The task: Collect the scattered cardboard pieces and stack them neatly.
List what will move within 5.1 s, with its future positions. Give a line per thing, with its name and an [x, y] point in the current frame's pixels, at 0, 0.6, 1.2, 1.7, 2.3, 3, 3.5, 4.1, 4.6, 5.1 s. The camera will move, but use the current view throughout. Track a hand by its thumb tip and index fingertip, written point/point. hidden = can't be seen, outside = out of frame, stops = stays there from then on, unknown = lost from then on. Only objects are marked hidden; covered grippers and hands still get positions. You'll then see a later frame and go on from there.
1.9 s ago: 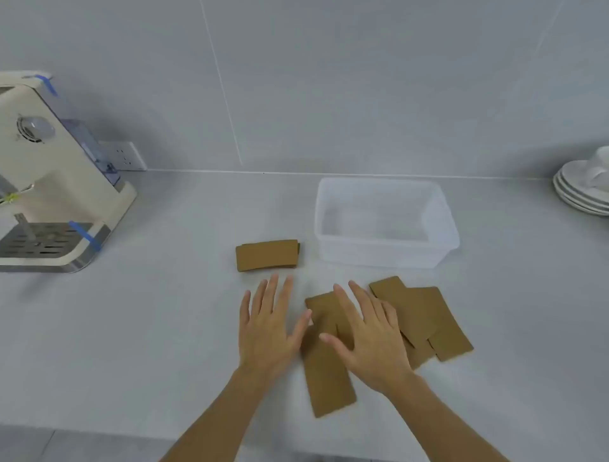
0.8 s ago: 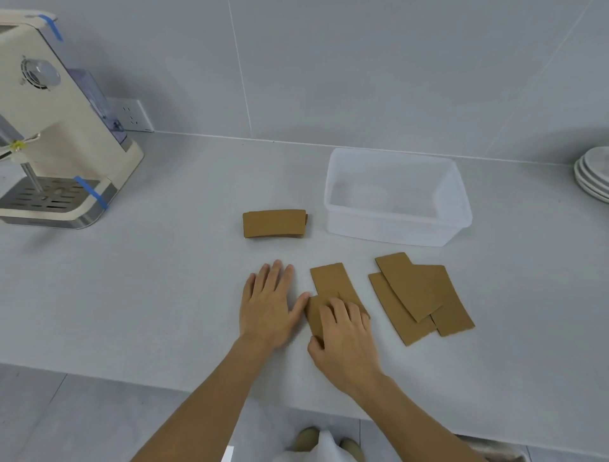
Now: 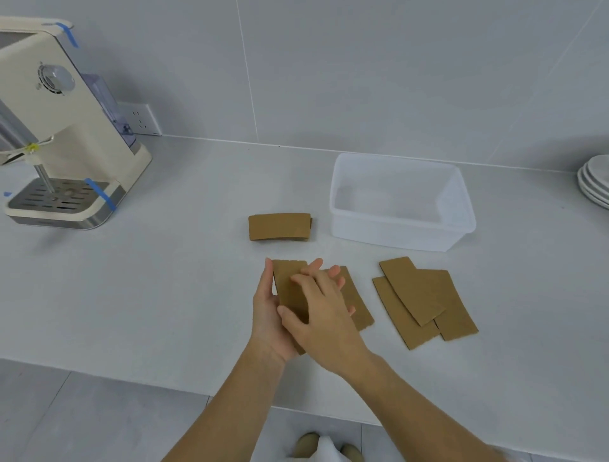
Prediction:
brown cardboard sleeve: [291, 297] [275, 306] [274, 299] [272, 296] hidden hidden hidden hidden hidden hidden
brown cardboard sleeve: [353, 301] [353, 301] [329, 278] [277, 258] [303, 280] [375, 289] [370, 294] hidden hidden hidden
brown cardboard sleeve: [413, 290] [413, 290] [413, 290] [413, 290] [413, 290] [413, 290] [402, 275] [315, 292] [333, 293] [335, 290]
brown cardboard sleeve: [401, 314] [401, 314] [401, 314] [401, 314] [401, 314] [401, 314] [401, 314] [401, 314] [401, 314] [397, 296]
left hand: [277, 257]/[326, 262] [261, 261]/[297, 267] [263, 256]/[294, 262] [268, 249]/[299, 257] [306, 257]/[324, 269] [341, 255]/[357, 267] [333, 256]/[352, 267] [316, 260]/[335, 268] [332, 255]/[347, 267] [326, 250]/[345, 264]
right hand: [283, 302]/[286, 276] [318, 278]/[327, 263] [328, 291]/[340, 283] [277, 272]/[293, 259] [289, 281]/[301, 269] [396, 293]/[414, 279] [395, 280]/[407, 265] [308, 301]/[307, 284] [340, 288]/[343, 271] [382, 305]/[400, 291]

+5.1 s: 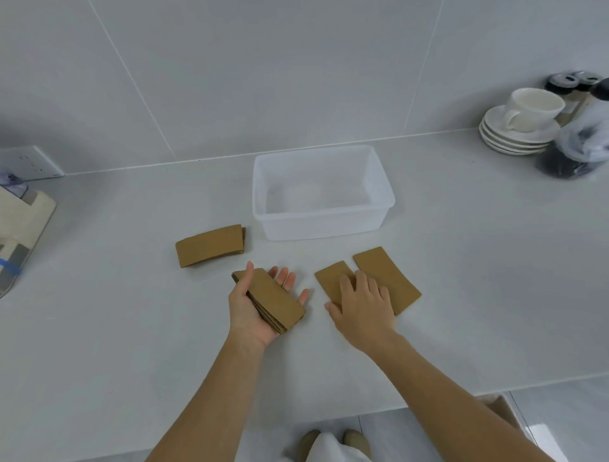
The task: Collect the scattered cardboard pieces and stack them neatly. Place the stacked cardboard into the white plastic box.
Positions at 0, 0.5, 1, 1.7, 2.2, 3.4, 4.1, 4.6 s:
brown cardboard sleeve: [338, 286] [325, 269] [250, 296] [284, 298] [307, 296] hidden hidden hidden
brown cardboard sleeve: [388, 278] [388, 278] [388, 278] [388, 278] [381, 274] [232, 308] [240, 313] [256, 326]
left hand: [257, 260]/[281, 268] [246, 262]/[276, 266] [238, 266]/[275, 268] [280, 261]/[295, 271] [302, 258]/[314, 269] [234, 275]/[254, 280] [253, 291]/[273, 281] [274, 309]/[297, 299]
right hand: [327, 298]/[343, 279] [320, 272]/[334, 267] [247, 297]/[262, 280] [298, 275]/[302, 267] [377, 288]/[393, 272] [232, 316]/[238, 305] [244, 261]/[234, 250] [265, 287]/[257, 280]

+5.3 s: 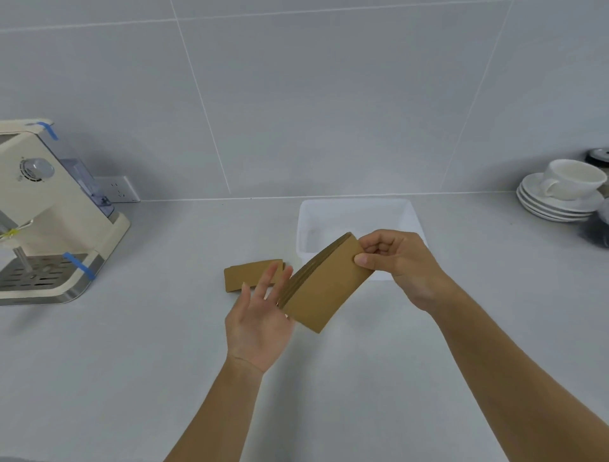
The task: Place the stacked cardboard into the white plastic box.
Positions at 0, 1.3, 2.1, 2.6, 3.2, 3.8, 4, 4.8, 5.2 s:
brown cardboard sleeve: [325, 283] [329, 299] [264, 279] [239, 261] [242, 267] [239, 272] hidden hidden hidden
stack of brown cardboard sleeves: [251, 275] [251, 275] [251, 275] [251, 275] [251, 275] [251, 275] [244, 272] [234, 279] [239, 283]
left hand: [256, 279]/[285, 261] [298, 305]/[293, 292] [241, 286]/[238, 280] [225, 269]/[224, 265] [231, 272]/[226, 275] [227, 285]/[234, 280] [221, 284]/[225, 269] [217, 272]/[218, 261] [216, 268]/[224, 270]
right hand: [353, 261]/[353, 252] [351, 293]/[354, 288] [290, 275]/[292, 275] [269, 262]/[270, 258] [266, 268]/[285, 265] [259, 278]/[266, 274] [258, 281]/[260, 265] [246, 271]/[259, 260] [259, 263]/[256, 267]

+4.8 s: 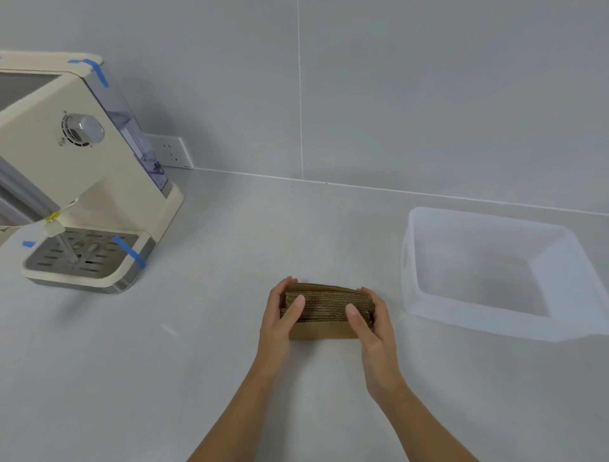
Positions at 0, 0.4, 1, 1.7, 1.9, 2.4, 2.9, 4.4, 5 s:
stack of brown cardboard sleeves: [325, 311] [329, 317] [331, 324] [336, 324] [335, 323] [332, 323] [338, 325] [487, 226] [504, 249]
left hand: [305, 299]/[302, 279] [301, 291]/[309, 292] [301, 298]/[307, 289] [305, 301]/[314, 308] [316, 304]/[315, 299] [304, 341]/[300, 309] [305, 340]/[299, 310] [428, 223]/[435, 191] [463, 239]/[461, 237]
right hand: [346, 307]/[353, 285] [357, 292]/[352, 297] [357, 300]/[350, 303] [364, 304]/[355, 309] [364, 301]/[354, 308] [364, 302]/[354, 306] [360, 363]/[360, 297] [531, 239]/[547, 215] [548, 254]/[543, 251]

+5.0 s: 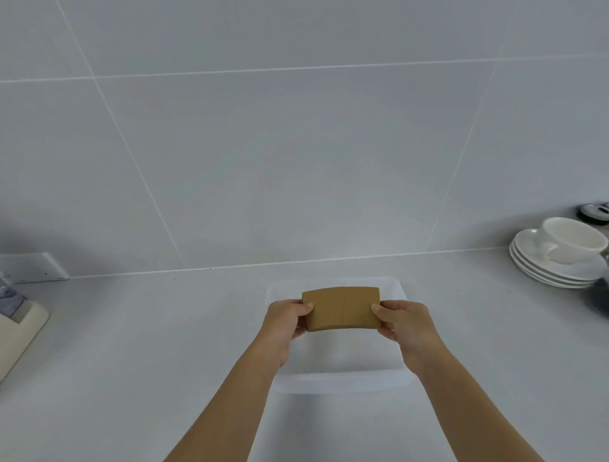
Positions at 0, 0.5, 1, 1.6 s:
left hand: [309, 307]/[312, 304] [306, 312]/[301, 312] [307, 309]/[303, 312] [307, 299]/[304, 306]
right hand: [372, 307]/[370, 304] [358, 315]/[363, 318] [358, 308]/[361, 319] [357, 303]/[359, 311]

